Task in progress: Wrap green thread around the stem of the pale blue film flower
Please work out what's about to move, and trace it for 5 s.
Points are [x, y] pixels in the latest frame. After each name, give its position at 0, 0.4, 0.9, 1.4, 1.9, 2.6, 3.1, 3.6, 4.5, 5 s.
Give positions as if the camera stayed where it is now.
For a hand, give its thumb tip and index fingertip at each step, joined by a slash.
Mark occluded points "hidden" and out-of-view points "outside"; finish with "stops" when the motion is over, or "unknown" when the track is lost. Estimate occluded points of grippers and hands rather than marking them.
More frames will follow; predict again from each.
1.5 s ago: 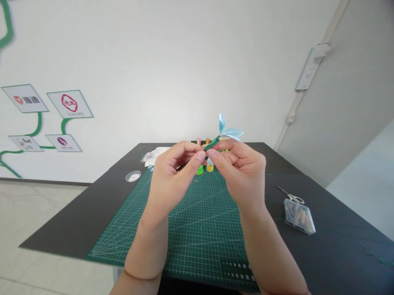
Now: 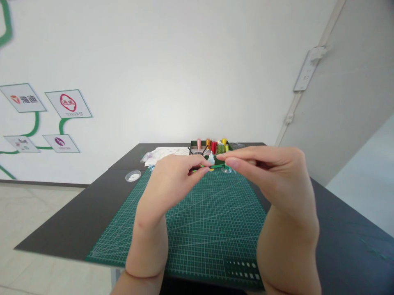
pale blue film flower with green-wrapped stem: [219, 166] [229, 185] [232, 188] [218, 148] [218, 137] [219, 134] [224, 136] [223, 141] [215, 162] [213, 162]
left hand: [205, 169]/[209, 173] [212, 185]/[215, 189] [214, 187]/[219, 191] [201, 158]/[214, 144] [205, 149]/[215, 136] [207, 147]/[212, 129] [209, 149]/[216, 136] [210, 148]/[214, 151] [212, 159]/[213, 169] [210, 159]/[209, 170]
right hand: [223, 160]/[218, 162] [223, 151]/[218, 152] [225, 151]/[223, 151] [217, 162]/[215, 168] [226, 137]/[226, 129] [210, 143]/[214, 137] [214, 145]/[212, 144] [218, 147]/[226, 165] [213, 163]/[208, 154] [211, 162]/[205, 157]

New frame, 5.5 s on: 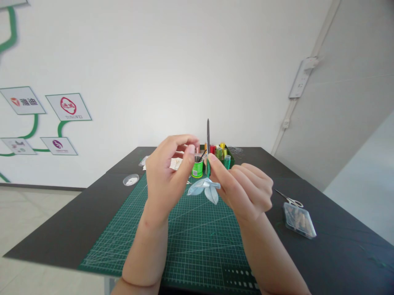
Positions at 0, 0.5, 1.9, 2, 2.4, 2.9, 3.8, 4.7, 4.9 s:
pale blue film flower with green-wrapped stem: [208, 167] [206, 171] [217, 135] [217, 135] [218, 154] [221, 183] [228, 191] [202, 137] [203, 137]
left hand: [193, 148]/[200, 144] [199, 149]/[210, 141] [204, 150]/[210, 142] [204, 150]/[211, 141] [203, 161]/[210, 159] [206, 182]/[213, 187] [208, 190]/[219, 191] [185, 151]/[194, 140] [186, 151]/[196, 140]
right hand: [209, 168]/[203, 162] [208, 171]/[200, 169] [218, 152]/[211, 153] [217, 154]/[211, 156] [222, 157]/[218, 164] [230, 146]/[226, 150] [224, 141]/[219, 142] [214, 154]/[209, 161] [233, 136]/[227, 137]

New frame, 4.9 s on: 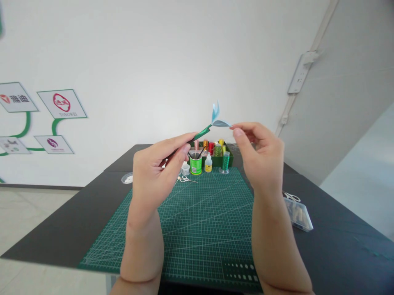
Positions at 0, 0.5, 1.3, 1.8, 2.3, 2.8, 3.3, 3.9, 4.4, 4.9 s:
pale blue film flower with green-wrapped stem: [203, 133] [215, 136] [204, 127] [216, 155] [226, 187] [221, 190] [200, 155] [185, 137] [202, 142] [206, 138]
left hand: [186, 147]/[197, 136] [199, 149]/[212, 133] [192, 143]/[194, 132] [201, 161]/[204, 163] [207, 187]/[214, 192] [202, 189]/[205, 195] [186, 166]/[186, 173] [177, 146]/[180, 144] [194, 149]/[200, 148] [199, 147]/[198, 141]
right hand: [234, 132]/[227, 133] [210, 146]/[203, 138] [213, 154]/[202, 154] [233, 174]/[224, 174] [240, 139]/[230, 136] [215, 142]/[207, 142] [202, 152]/[195, 156] [206, 146]/[205, 153] [197, 147]/[190, 153] [202, 143]/[203, 144]

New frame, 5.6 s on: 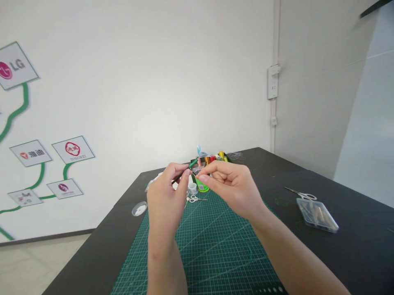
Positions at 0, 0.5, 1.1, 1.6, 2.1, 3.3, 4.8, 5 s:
pale blue film flower with green-wrapped stem: [194, 163] [219, 200] [220, 209] [198, 175] [179, 160] [201, 160] [194, 154] [188, 153]
left hand: [188, 171]/[190, 170] [204, 201]/[210, 207] [204, 210]/[210, 216] [188, 184]/[190, 182] [174, 170]/[174, 164] [196, 170]/[199, 165] [187, 166]/[190, 162] [183, 164]/[186, 160]
right hand: [199, 176]/[198, 183] [211, 169]/[205, 170] [206, 161]/[202, 161] [201, 168]/[199, 171] [204, 166]/[205, 171] [195, 172]/[193, 172] [197, 173]/[191, 177] [197, 174]/[192, 179]

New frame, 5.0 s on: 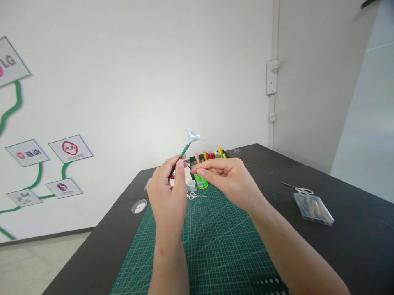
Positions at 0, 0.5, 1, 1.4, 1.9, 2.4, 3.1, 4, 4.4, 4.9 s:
pale blue film flower with green-wrapped stem: [185, 150] [187, 150] [188, 153] [189, 154] [198, 159] [218, 187] [232, 211] [191, 166] [194, 163] [196, 160]
left hand: [181, 161]/[184, 158] [183, 163]/[183, 155] [182, 163]/[188, 155] [184, 163]/[189, 158] [190, 168]/[195, 164] [207, 190]/[215, 192] [214, 212]/[221, 213] [180, 178]/[186, 172] [183, 173]/[190, 165] [187, 171]/[193, 159]
right hand: [194, 171]/[190, 176] [194, 172]/[191, 178] [195, 172]/[192, 178] [195, 173]/[193, 179] [197, 175]/[192, 181] [222, 161]/[214, 164] [213, 157]/[206, 159] [200, 186]/[212, 197] [203, 160]/[203, 161] [188, 175]/[188, 171]

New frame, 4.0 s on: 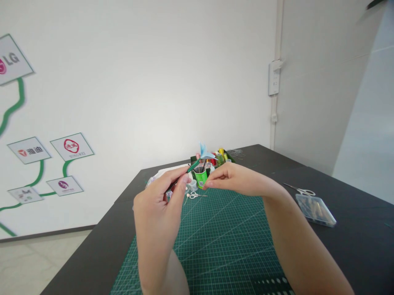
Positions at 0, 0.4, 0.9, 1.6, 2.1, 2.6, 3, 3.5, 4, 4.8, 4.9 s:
pale blue film flower with green-wrapped stem: [195, 165] [197, 161] [200, 158] [204, 157] [208, 158] [207, 159] [200, 151] [193, 152] [222, 187] [238, 200] [234, 190]
left hand: [183, 176]/[190, 170] [186, 171]/[193, 164] [190, 169]/[197, 157] [198, 168]/[193, 152] [196, 171]/[207, 167] [201, 171]/[208, 167] [196, 164]/[197, 163] [190, 162]/[190, 159] [212, 190]/[218, 196] [222, 200]/[228, 204] [218, 195]/[224, 197]
right hand: [203, 185]/[215, 196] [206, 159]/[206, 160] [192, 173]/[191, 170] [197, 163]/[202, 166] [202, 165]/[206, 166] [200, 167]/[206, 167] [204, 162]/[202, 166] [204, 175]/[201, 181] [219, 167]/[217, 177] [215, 159]/[211, 163] [214, 159]/[212, 162]

